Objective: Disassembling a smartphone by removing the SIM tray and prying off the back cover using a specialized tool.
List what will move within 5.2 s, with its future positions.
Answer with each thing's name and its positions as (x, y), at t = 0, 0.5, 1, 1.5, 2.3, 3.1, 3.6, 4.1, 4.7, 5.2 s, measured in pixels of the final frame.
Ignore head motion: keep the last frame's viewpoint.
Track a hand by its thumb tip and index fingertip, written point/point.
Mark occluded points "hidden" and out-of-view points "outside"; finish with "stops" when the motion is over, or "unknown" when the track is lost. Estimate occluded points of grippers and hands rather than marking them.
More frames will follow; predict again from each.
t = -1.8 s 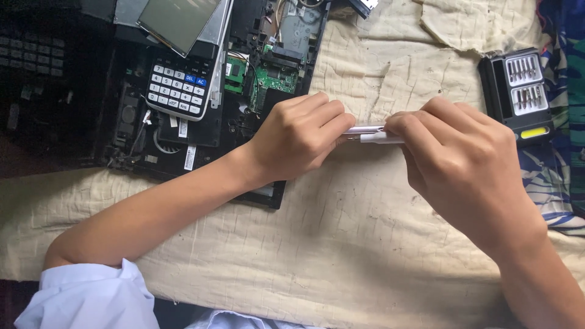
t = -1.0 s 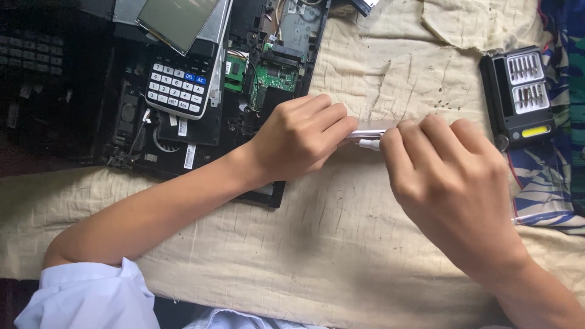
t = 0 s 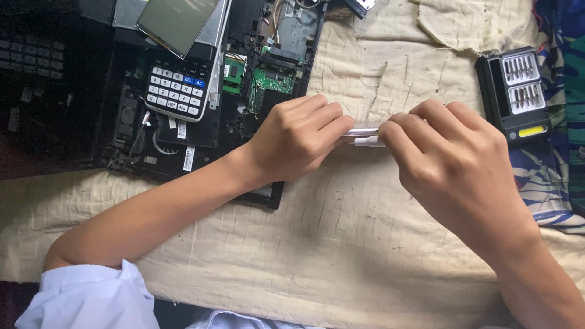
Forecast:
pink Samsung smartphone: (371, 131) (372, 125) (372, 126) (370, 126) (370, 125) (383, 124) (374, 126) stops
white precision screwdriver: (370, 142) (378, 133) (373, 135) (382, 133) (380, 131) (412, 84) hidden hidden hidden hidden
right hand: (406, 131)/(393, 133) (401, 119)/(392, 126) (407, 128)/(390, 125) (401, 127)/(386, 124) (405, 132)/(389, 124) (421, 97)/(414, 58) (392, 130)/(383, 79) (387, 123)/(379, 82) (382, 121)/(377, 81) (385, 126)/(386, 79)

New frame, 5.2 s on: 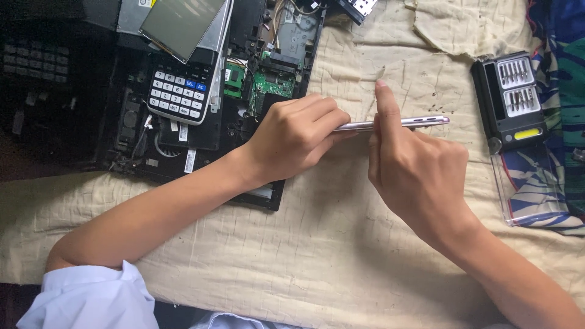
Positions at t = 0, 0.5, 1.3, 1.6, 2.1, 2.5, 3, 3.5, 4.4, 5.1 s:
white precision screwdriver: hidden hidden hidden hidden (386, 106) (384, 111) (381, 117) (405, 110) (451, 96) (400, 131)
right hand: (384, 124)/(385, 78) (383, 119)/(385, 74) (382, 114)/(385, 65) (383, 115)/(384, 69) (388, 117)/(387, 82) (385, 121)/(384, 71) (393, 106)/(360, 78) (380, 129)/(389, 78) (435, 102)/(442, 68) (386, 140)/(392, 132)

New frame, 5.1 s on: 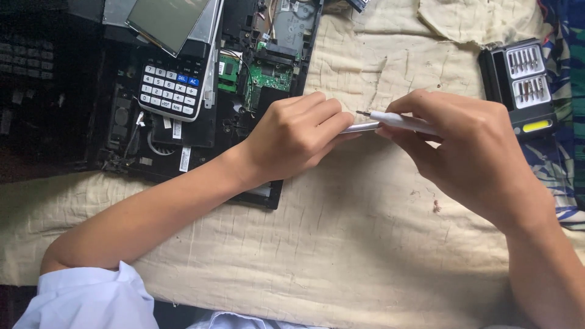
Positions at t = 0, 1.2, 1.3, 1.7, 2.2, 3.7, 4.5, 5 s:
pink Samsung smartphone: (369, 127) (355, 131) (356, 130) (374, 128) (370, 133) (363, 125) (361, 139) (358, 143)
white precision screwdriver: (404, 122) (401, 130) (401, 130) (419, 117) (421, 111) (397, 128) (394, 124) (390, 128)
left hand: (354, 126)/(345, 124) (354, 133)/(348, 125) (355, 132)/(348, 126) (354, 132)/(348, 128) (353, 136)/(346, 129) (347, 137)/(366, 118) (340, 134)/(353, 134) (341, 138)/(351, 139)
right hand: (389, 132)/(395, 123) (416, 130)/(402, 114) (413, 131)/(402, 115) (398, 135)/(417, 117) (397, 132)/(412, 123) (402, 133)/(386, 120) (380, 141)/(375, 141) (372, 143)/(375, 143)

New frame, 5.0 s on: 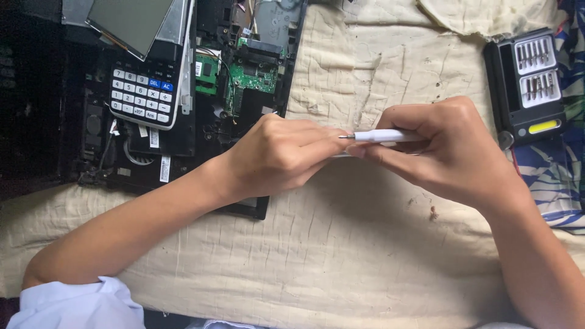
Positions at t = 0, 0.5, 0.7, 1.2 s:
pink Samsung smartphone: (352, 152) (371, 150) stops
white precision screwdriver: (388, 135) (368, 128) (370, 130) (359, 135)
left hand: (333, 145)/(344, 147) (352, 165)/(350, 149) stops
right hand: (366, 152)/(370, 151) (382, 107)/(375, 129) (378, 111)/(370, 126) (369, 119)/(364, 134)

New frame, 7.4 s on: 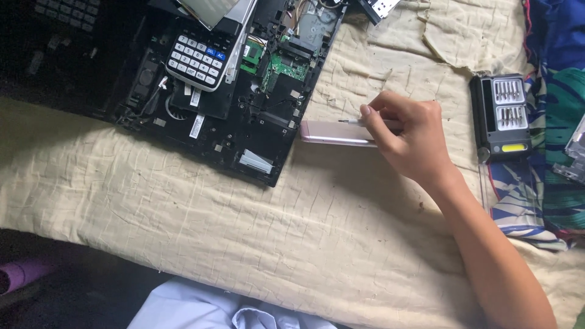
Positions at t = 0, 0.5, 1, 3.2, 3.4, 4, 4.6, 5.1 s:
pink Samsung smartphone: (351, 134) (353, 136) (350, 151) (329, 126) stops
white precision screwdriver: (380, 123) (387, 125) (377, 138) (445, 158) (455, 183) (418, 190) (413, 193) (436, 193)
LCD panel with silver back: (210, 9) (210, 9) (210, 9) hidden outside (312, 3) (337, 18) (396, 103)
right hand: (366, 112)/(368, 121) (367, 110)/(367, 126) (364, 137)/(367, 136) (421, 157)/(424, 140) (435, 180)/(442, 172) (405, 187)/(413, 173) (396, 189)/(402, 176) (419, 191)/(426, 183)

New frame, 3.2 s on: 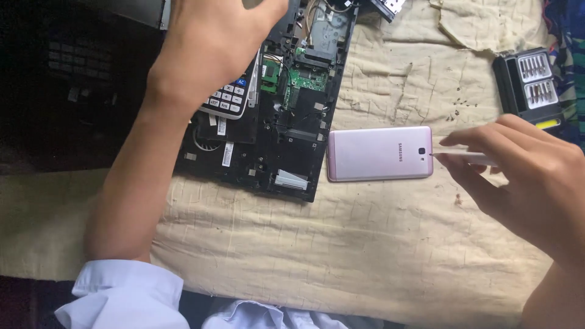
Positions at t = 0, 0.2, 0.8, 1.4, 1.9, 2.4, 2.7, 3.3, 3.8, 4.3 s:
white precision screwdriver: (475, 158) (487, 180) (447, 190) (442, 192) (467, 192) (458, 206) (434, 204) (444, 215) (453, 222) (451, 230)
LCD panel with silver back: hidden (293, 28) (331, 32) (358, 42) (424, 117) (421, 140) (415, 146) (410, 148) (423, 156) (423, 157)
left hand: outside/(257, 11) outside (306, 28)/(332, 6) (342, 65)/outside (383, 174)/(419, 78) (375, 178)/(416, 108) (382, 193)/(415, 119) (407, 206)/(423, 128) (401, 200)/(402, 191) (398, 210)/(402, 182)
right hand: (449, 158)/(450, 141) (464, 178)/(471, 170) (432, 187)/(439, 172) (423, 190)/(428, 176) (449, 192)/(456, 183) (436, 200)/(437, 194) (402, 209)/(410, 189) (418, 208)/(427, 205) (425, 207)/(438, 207) (425, 212)/(436, 212)

